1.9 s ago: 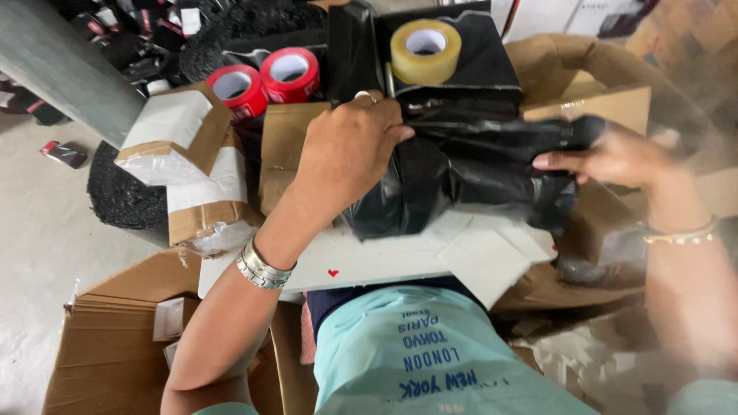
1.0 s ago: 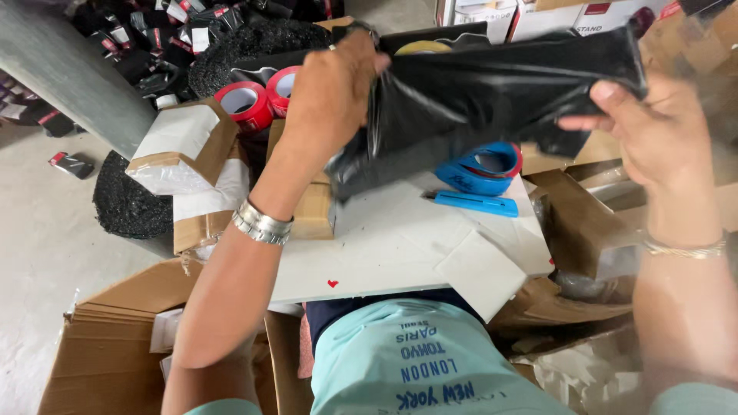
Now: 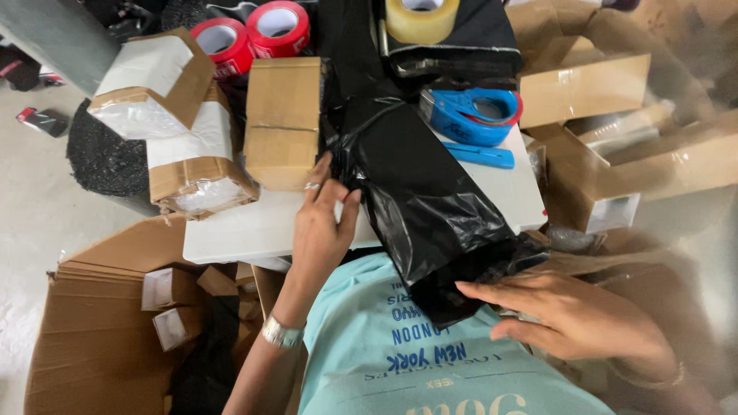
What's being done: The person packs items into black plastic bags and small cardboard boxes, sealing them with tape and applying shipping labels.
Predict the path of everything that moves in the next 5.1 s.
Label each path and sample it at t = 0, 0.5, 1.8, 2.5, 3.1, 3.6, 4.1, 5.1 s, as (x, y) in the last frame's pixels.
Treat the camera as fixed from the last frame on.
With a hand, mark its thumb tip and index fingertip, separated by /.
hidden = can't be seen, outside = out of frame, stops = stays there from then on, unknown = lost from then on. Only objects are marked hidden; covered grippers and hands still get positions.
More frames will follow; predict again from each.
black plastic mailer bag: (421, 207) (416, 226) (385, 212) (387, 213) (384, 228) (396, 233) (404, 229) (385, 202)
left hand: (357, 197)/(342, 204) (389, 286)/(393, 233) (337, 319)/(325, 279) (348, 318)/(332, 290) (331, 325)/(315, 309) (340, 276)/(343, 230) (346, 276)/(374, 251) (333, 241)/(322, 280)
right hand: (501, 337)/(468, 287) (495, 251)/(485, 203) (351, 336)/(352, 322) (360, 339)/(358, 324) unknown

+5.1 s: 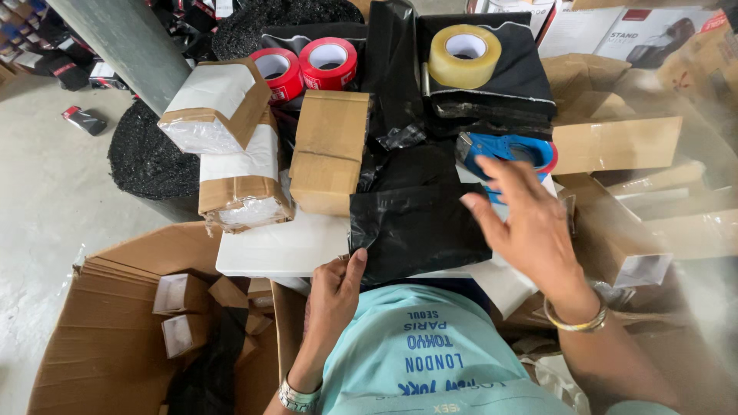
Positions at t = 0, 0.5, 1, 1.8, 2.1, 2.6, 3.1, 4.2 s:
black plastic mailer bag: (415, 219) (406, 212) (437, 227) (449, 210) (457, 199) (449, 197) (442, 215) (447, 216)
left hand: (361, 251)/(345, 288) (381, 249)/(349, 225) (409, 226)/(389, 175) (407, 179)/(401, 162) (413, 179)/(400, 171) (381, 213)/(360, 174) (413, 223)/(400, 209) (457, 259)/(472, 198)
right hand: (463, 206)/(480, 176) (415, 244)/(429, 182) (476, 248)/(498, 180) (520, 208)/(533, 195) (538, 171)/(539, 163) (513, 208)/(520, 162) (478, 211)/(479, 192) (484, 180)/(497, 149)

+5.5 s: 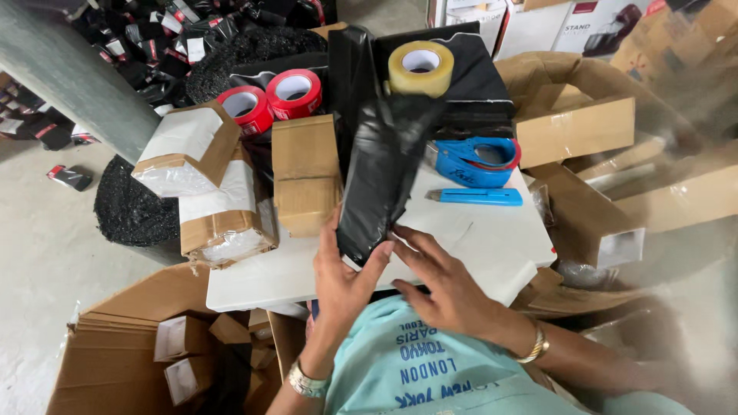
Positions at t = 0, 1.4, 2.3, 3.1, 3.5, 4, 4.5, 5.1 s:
black plastic mailer bag: (381, 173) (390, 198) (392, 153) (416, 125) (529, 182) (382, 172) (403, 208) (370, 221)
blue tape dispenser with red tape: (475, 160) (407, 157) (460, 215) (480, 215) (410, 156) (468, 156) stops
white shipping label: (498, 265) (498, 265) (498, 265) (498, 265) (498, 265) (498, 265) (498, 265) (540, 232)
left hand: (391, 244)/(354, 206) (403, 230)/(345, 185) (384, 199)/(327, 153) (329, 184)/(337, 180) (378, 241)/(394, 214) (314, 227)/(323, 206) (359, 263)/(358, 223) (410, 286)/(404, 270)
right hand: (401, 280)/(395, 232) (467, 126)/(451, 98) (522, 245)/(519, 187) (470, 258)/(485, 221) (466, 231)/(471, 214) (475, 193)/(463, 173) (521, 278)/(526, 274) (553, 247)/(572, 230)

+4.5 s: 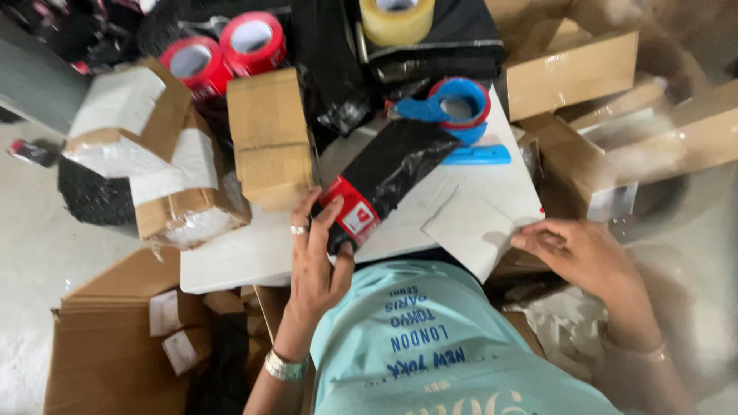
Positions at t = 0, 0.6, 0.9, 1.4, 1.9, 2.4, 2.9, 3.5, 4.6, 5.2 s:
black plastic mailer bag: (386, 179) (375, 197) stops
white shipping label: (470, 231) (542, 200) (432, 189) (425, 162) (417, 166) (416, 168) (437, 172) (435, 169) (436, 172) (427, 172)
left hand: (343, 243)/(336, 201) (398, 272)/(390, 256) (420, 233)/(425, 229) (416, 198)/(411, 210) (419, 201)/(410, 217) (425, 207)/(416, 220) (430, 243)/(440, 223) (423, 242)/(434, 226) (424, 238)/(432, 223) (423, 237)/(433, 219)
right hand: (520, 241)/(526, 236) (558, 214)/(581, 193) (475, 229)/(483, 205) (432, 251)/(440, 241) (441, 255)/(444, 241) (443, 255)/(447, 247) (446, 238)/(451, 237) (447, 233)/(451, 231) (443, 235)/(447, 231) (441, 234)/(447, 227)

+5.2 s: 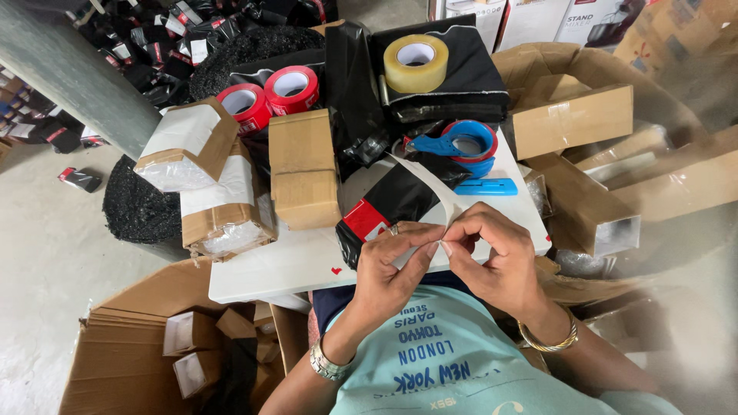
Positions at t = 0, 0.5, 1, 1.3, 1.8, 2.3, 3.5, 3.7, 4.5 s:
black plastic mailer bag: (390, 202) (390, 202) (390, 202) (390, 202) (390, 202) (390, 202) (418, 189) (416, 196) (396, 220)
white shipping label: (436, 190) (436, 191) (445, 205) (434, 212) (450, 227) (416, 235) (410, 219) (406, 219) (386, 223)
label backing paper: hidden hidden hidden hidden (466, 234) (614, 173) hidden hidden hidden
left hand: (431, 246)/(440, 231) (430, 247)/(439, 232) (414, 239)/(424, 234) (392, 229)/(402, 230) (406, 242)/(416, 240) (362, 223)/(377, 227) (388, 254)/(399, 178) (385, 257)/(376, 184) (405, 267)/(367, 210)
right hand: (447, 245)/(452, 238) (445, 245)/(452, 239) (465, 240)/(466, 236) (547, 207)/(550, 201) (485, 238)/(492, 239) (629, 189)/(667, 157) (428, 232)/(424, 239) (422, 237)/(420, 229) (384, 221)/(381, 162)

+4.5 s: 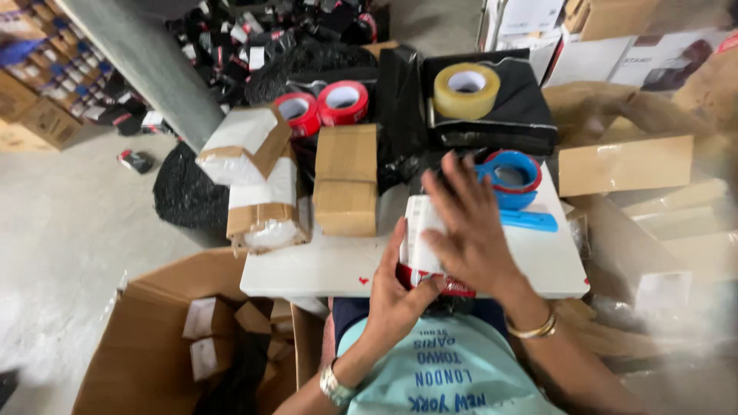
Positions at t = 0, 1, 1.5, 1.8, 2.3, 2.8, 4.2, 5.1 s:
blue utility knife: (525, 219) (525, 219) (525, 219) (525, 219) (504, 213) (522, 210) (536, 219) (532, 221)
small cardboard box with white label: (243, 145) (243, 145) (243, 145) (228, 139) (266, 144) (416, 244) (412, 235) (425, 255)
left hand: (438, 279)/(406, 218) (384, 270)/(382, 235) (329, 204)/(316, 181) (271, 164)/(211, 141) (276, 174)/(227, 143) (387, 250)/(370, 233) (397, 267)/(373, 213) (375, 249)/(402, 250)
right hand: (424, 231)/(428, 173) (470, 127)/(449, 82) (459, 132)/(451, 116) (503, 191)/(502, 179) (517, 227)/(523, 199) (524, 226)/(522, 200) (546, 228)/(550, 207) (489, 297)/(476, 243)

